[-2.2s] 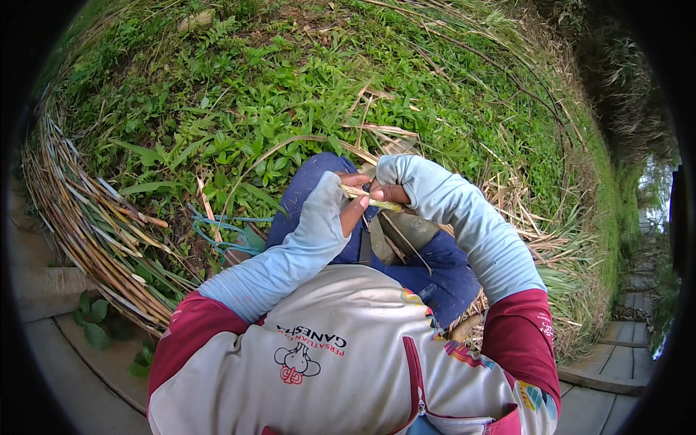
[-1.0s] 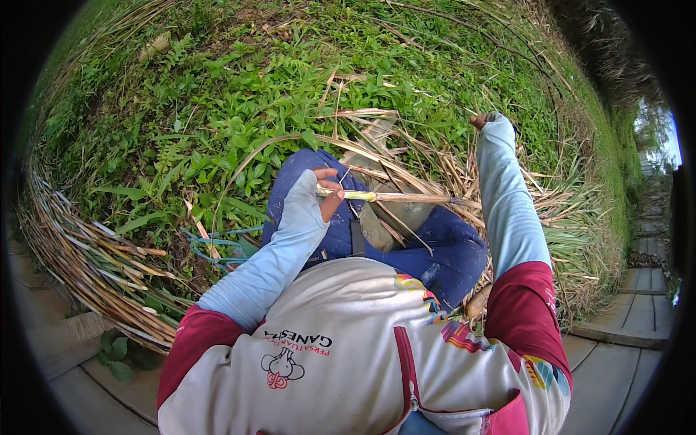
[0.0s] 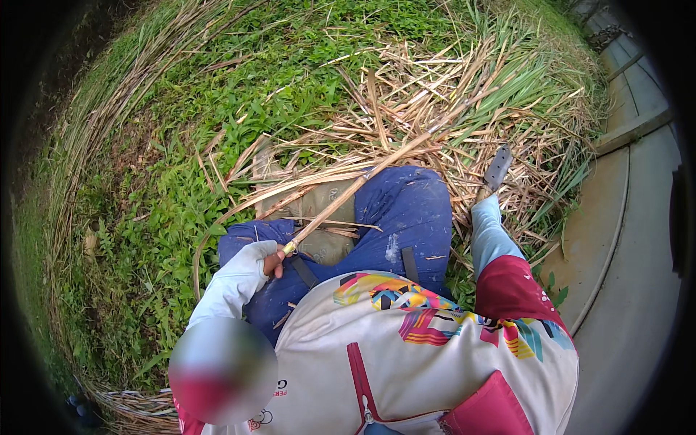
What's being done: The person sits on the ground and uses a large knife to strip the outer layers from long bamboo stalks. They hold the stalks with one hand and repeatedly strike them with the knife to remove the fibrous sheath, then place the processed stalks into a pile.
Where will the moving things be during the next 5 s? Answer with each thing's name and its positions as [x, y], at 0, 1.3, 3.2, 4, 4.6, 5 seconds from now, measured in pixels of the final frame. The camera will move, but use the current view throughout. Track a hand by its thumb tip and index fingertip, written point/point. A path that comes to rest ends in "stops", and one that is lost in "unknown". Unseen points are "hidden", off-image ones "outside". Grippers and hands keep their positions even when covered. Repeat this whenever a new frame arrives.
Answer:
long bamboo stalk: [391, 159] [432, 140] [440, 133] [469, 136] [479, 133] [457, 123]
large knife with wooden handle: [495, 174] [424, 157] [345, 206] [394, 196] [537, 161] [370, 209]
left hand: [283, 254]/[286, 261] [329, 219]/[334, 218] [333, 180]/[329, 187] [371, 188]/[372, 194] [352, 200]/[357, 208] [356, 194]/[367, 205]
right hand: [479, 205]/[487, 199] [453, 212]/[452, 181] [409, 263]/[394, 219] [451, 244]/[442, 214] [518, 201]/[521, 186] [429, 268]/[424, 229]

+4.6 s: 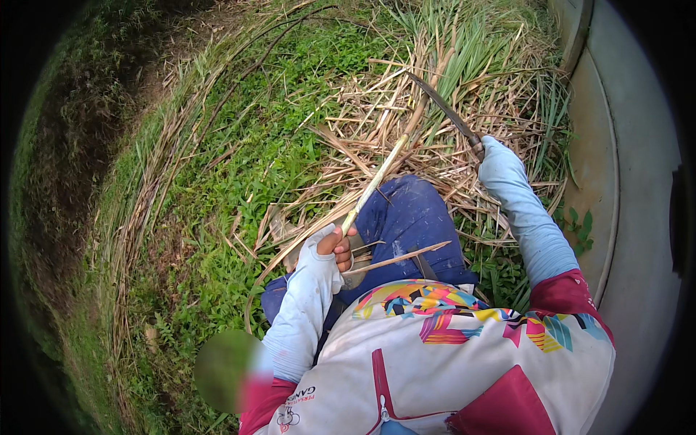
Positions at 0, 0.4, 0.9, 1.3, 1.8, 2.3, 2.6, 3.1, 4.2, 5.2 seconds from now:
long bamboo stalk: [412, 124] [391, 127] [399, 120] [405, 115] [389, 112] [390, 121] [390, 128] [383, 129] [366, 179] [375, 190]
large knife with wooden handle: [451, 114] [358, 227] [373, 208] [411, 136] [384, 142] [426, 115] [354, 226] [453, 135] [449, 150] [369, 137]
left hand: [339, 226]/[349, 230] [341, 220]/[353, 224] [348, 223]/[360, 233] [341, 234]/[354, 243] [334, 244]/[350, 247] [335, 260]/[357, 253] [342, 255]/[363, 254] [323, 262]/[349, 262] [268, 267]/[312, 259] [252, 286]/[284, 271]
right hand: [484, 158]/[480, 144] [430, 254]/[409, 223] [446, 223]/[429, 205] [456, 180]/[452, 160] [438, 182]/[425, 158] [452, 159]/[450, 145] [417, 249]/[399, 220] [461, 177]/[465, 158] [459, 195]/[464, 183] [386, 183]/[372, 165]

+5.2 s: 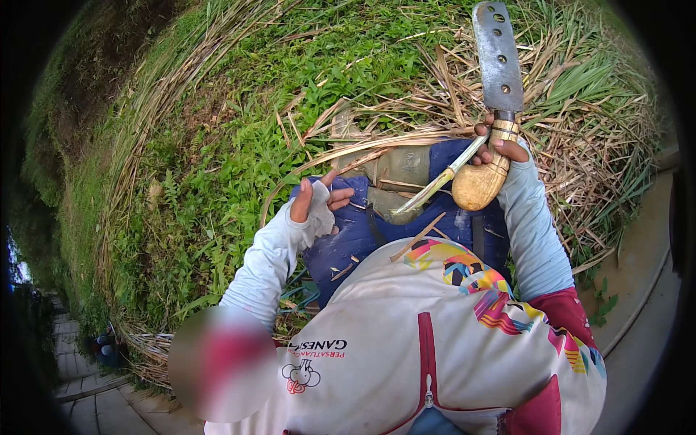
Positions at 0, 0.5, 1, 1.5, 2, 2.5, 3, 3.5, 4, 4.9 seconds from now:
long bamboo stalk: [478, 142] [495, 126] [481, 106] [483, 107] [479, 105] [480, 109] [453, 87] [472, 100] [516, 127] [505, 107]
large knife with wooden handle: [500, 89] [427, 124] [456, 151] [444, 145] [524, 118] [495, 107] [515, 117] [414, 147] [544, 125] [433, 145]
left hand: [300, 177]/[334, 173] [419, 181]/[430, 159] [404, 172]/[406, 170] [393, 193]/[396, 186] [372, 205]/[373, 192] [361, 211]/[367, 196] [332, 186]/[337, 176] [379, 184]/[377, 188] [409, 205]/[408, 201] [368, 169]/[371, 168]
right hand: [495, 143]/[487, 116] [437, 190]/[422, 159] [493, 213]/[494, 195] [495, 190]/[492, 172] [533, 182]/[542, 168] [530, 169]/[528, 155] [527, 181]/[532, 169] [465, 203]/[460, 177] [554, 173]/[555, 168] [489, 202]/[485, 163]

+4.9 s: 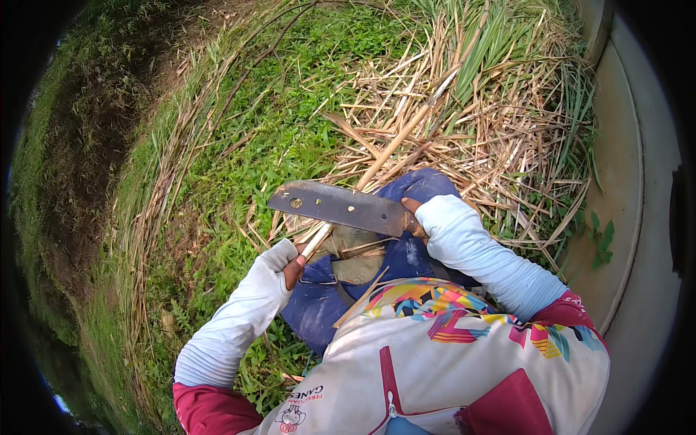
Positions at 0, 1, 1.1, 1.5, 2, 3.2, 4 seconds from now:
long bamboo stalk: [396, 142] [435, 123] [436, 124] [433, 124] [420, 137] [400, 147] [399, 143]
large knife with wooden handle: [355, 210] [420, 165] [384, 206] [498, 90] [407, 160] [380, 159] [477, 72]
left hand: [304, 259]/[311, 255] [358, 239]/[361, 238] [360, 240]/[364, 239] [348, 264]/[359, 261] [334, 292]/[342, 288] [300, 332]/[312, 331] [300, 347]/[315, 348]
right hand: [426, 231]/[408, 199] [464, 217]/[463, 195] [446, 237]/[435, 216] [525, 139]/[522, 127] [462, 195]/[447, 166] [439, 191]/[428, 169] [492, 108]/[494, 108]

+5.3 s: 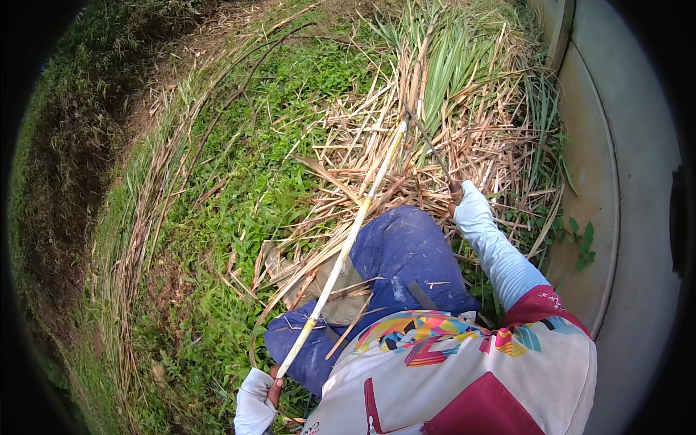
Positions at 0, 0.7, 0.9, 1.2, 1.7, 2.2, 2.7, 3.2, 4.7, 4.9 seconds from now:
long bamboo stalk: [374, 187] [374, 208] [355, 222] [364, 237] [353, 229] [336, 232] [335, 230] [328, 242] [309, 249] [296, 255]
large knife with wooden handle: [435, 154] [432, 136] [470, 129] [463, 172] [375, 225] [362, 206] [356, 228] [422, 133] [333, 237] [334, 243]
left hand: [275, 380]/[277, 370] [242, 401]/[247, 402] [266, 397]/[260, 392] [298, 375]/[286, 365] [329, 275]/[330, 285] [311, 302]/[307, 306] [301, 321]/[298, 322] [282, 369]/[280, 365] [259, 364]/[254, 360] [249, 359]/[246, 356]
right hand: [451, 208]/[455, 189] [458, 167]/[460, 164] [477, 176]/[476, 174] [472, 208]/[476, 204] [431, 251]/[425, 235] [417, 230]/[412, 220] [412, 247]/[401, 231] [451, 167]/[453, 163] [394, 254]/[377, 232] [395, 264]/[378, 243]

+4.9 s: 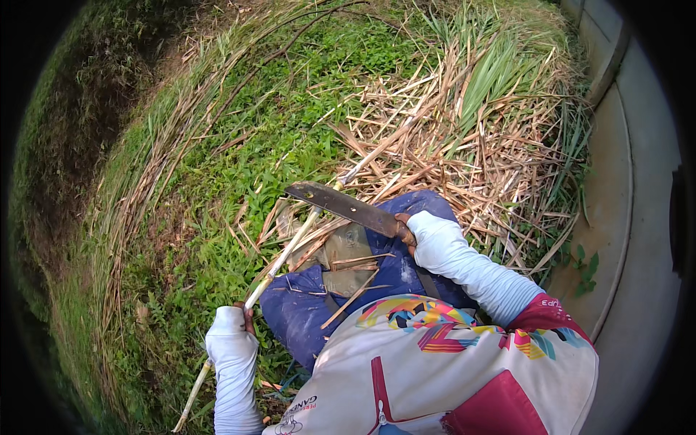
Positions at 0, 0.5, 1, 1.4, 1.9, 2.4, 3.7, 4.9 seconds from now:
long bamboo stalk: [313, 215] [344, 212] [349, 205] [358, 216] [354, 223] [377, 232] [362, 242] [368, 231]
large knife with wooden handle: [356, 211] [463, 145] [408, 176] [412, 169] [431, 162] [480, 123] [453, 165] [409, 187]
left hand: [243, 312]/[241, 309] [245, 322]/[243, 320] [252, 297]/[245, 299] [264, 315]/[256, 321] [270, 320]/[272, 328] [274, 340]/[270, 343] [252, 353]/[252, 351] [339, 264]/[337, 264]
right hand: [411, 244]/[398, 220] [485, 185]/[484, 178] [446, 224]/[444, 200] [459, 202]/[448, 183] [462, 212]/[462, 185] [501, 165]/[497, 155] [483, 194]/[483, 190] [453, 227]/[446, 204]

